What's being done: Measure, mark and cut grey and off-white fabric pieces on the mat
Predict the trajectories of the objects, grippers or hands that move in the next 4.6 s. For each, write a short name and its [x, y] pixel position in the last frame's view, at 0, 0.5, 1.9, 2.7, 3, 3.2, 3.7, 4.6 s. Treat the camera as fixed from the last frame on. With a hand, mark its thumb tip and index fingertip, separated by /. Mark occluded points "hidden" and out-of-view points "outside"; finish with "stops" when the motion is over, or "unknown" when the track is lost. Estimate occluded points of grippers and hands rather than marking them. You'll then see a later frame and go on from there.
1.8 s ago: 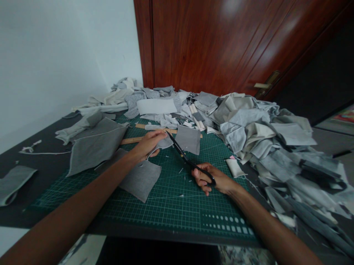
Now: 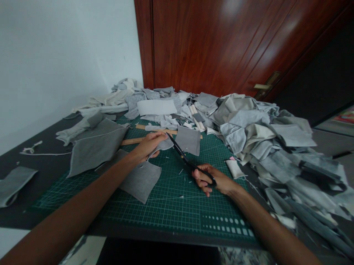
black scissors: [186, 160] [186, 160] [186, 160] [186, 159] [186, 159] [188, 158] [209, 142] [210, 141]
small grey fabric piece: [164, 144] [164, 145] [164, 145] [165, 144] [165, 144] [168, 144] [167, 146] [176, 145]
left hand: [169, 136]/[168, 139] [170, 137]/[168, 139] [169, 137]/[169, 140] [169, 137]/[168, 139] [170, 136]/[169, 139] [169, 136]/[169, 139] [171, 135]/[169, 138] [176, 142]/[173, 145]
right hand: [193, 173]/[200, 180] [192, 173]/[200, 180] [195, 168]/[200, 180] [193, 172]/[200, 179] [191, 176]/[199, 180] [193, 170]/[197, 177] [205, 153]/[204, 160] [204, 151]/[207, 158]

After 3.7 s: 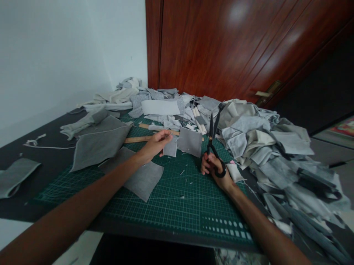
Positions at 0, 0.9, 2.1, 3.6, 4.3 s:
small grey fabric piece: [170, 146] [179, 145] [168, 148] [167, 139] [142, 133]
left hand: [175, 136]/[173, 138] [180, 143]/[176, 146] [171, 140]/[176, 131] [171, 150]/[183, 145] [154, 138]/[160, 126]
right hand: [208, 155]/[206, 162] [207, 153]/[209, 160] [210, 156]/[215, 155] [204, 155]/[210, 155] [210, 153]/[215, 151]

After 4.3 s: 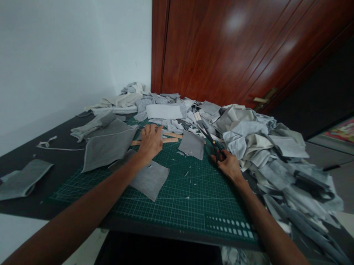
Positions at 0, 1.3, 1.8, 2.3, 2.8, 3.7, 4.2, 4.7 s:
grey rectangular fabric piece: [192, 145] [192, 146] [174, 143] [180, 150] [189, 184] [183, 189] [186, 179] [184, 169]
left hand: [160, 140]/[165, 129] [180, 148]/[180, 150] [162, 125]/[162, 129] [176, 141]/[176, 133] [189, 163]/[198, 154] [182, 166]/[186, 165] [179, 161]/[184, 160] [164, 140]/[170, 137]
right hand: [212, 156]/[217, 154] [213, 157]/[216, 155] [214, 157]/[221, 151] [216, 157]/[221, 151] [216, 154]/[215, 151] [187, 151]/[189, 149] [188, 152]/[188, 149] [193, 154]/[194, 154]

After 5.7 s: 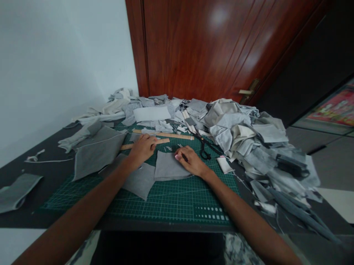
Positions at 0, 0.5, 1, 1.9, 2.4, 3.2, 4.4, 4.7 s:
wooden ruler: [146, 144] [147, 144] [144, 149] [161, 160] [167, 159] [173, 158] [174, 155] [172, 155]
pink tailor's chalk: [177, 156] [178, 154] [177, 154] [189, 153] [193, 149] [183, 161] [184, 158] [188, 153]
left hand: [154, 144]/[156, 142] [146, 143]/[148, 142] [165, 145]/[172, 142] [167, 169]/[176, 159] [174, 165]/[182, 154] [176, 161]/[182, 157] [174, 158]/[179, 153] [170, 158]/[174, 156]
right hand: [176, 155]/[179, 160] [177, 153]/[179, 158] [177, 155]/[178, 154] [189, 152]/[191, 155] [192, 148]/[195, 152] [184, 161]/[185, 162] [184, 160]/[185, 160] [188, 155]/[189, 155]

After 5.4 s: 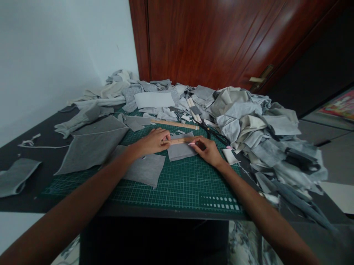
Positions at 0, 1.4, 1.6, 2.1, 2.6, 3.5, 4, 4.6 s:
pink tailor's chalk: [191, 144] [177, 146] [178, 146] [184, 145] [197, 143] [195, 143] [172, 147] [170, 148]
left hand: [168, 144]/[169, 142] [173, 147]/[177, 145] [173, 147]/[176, 146] [172, 148]/[176, 146] [172, 147]/[177, 145] [174, 143]/[179, 144] [172, 142]/[172, 148] [172, 142]/[172, 147]
right hand: [190, 145]/[192, 145] [176, 148]/[176, 148] [177, 148]/[176, 148] [184, 145]/[183, 146] [197, 142]/[196, 143] [194, 143]/[193, 144] [171, 149]/[170, 150] [169, 149]/[169, 149]

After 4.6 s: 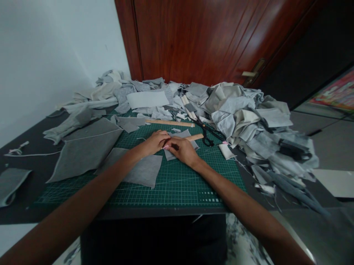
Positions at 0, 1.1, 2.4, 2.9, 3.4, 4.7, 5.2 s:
wooden ruler: [170, 144] [169, 145] [167, 141] [167, 139] [166, 141] [118, 109] [173, 147]
pink tailor's chalk: [166, 147] [188, 136] [184, 144] [184, 144] [184, 144] [185, 144] [194, 132]
left hand: [168, 141]/[168, 146] [165, 139]/[167, 140] [168, 141]/[169, 140] [167, 139]/[169, 138] [167, 142]/[165, 140] [123, 105]/[122, 114] [178, 150]/[173, 157]
right hand: [166, 148]/[165, 149] [187, 137]/[187, 138] [183, 144]/[184, 146] [183, 146]/[185, 147] [183, 146]/[184, 148] [184, 145]/[185, 147] [193, 131]/[194, 134]

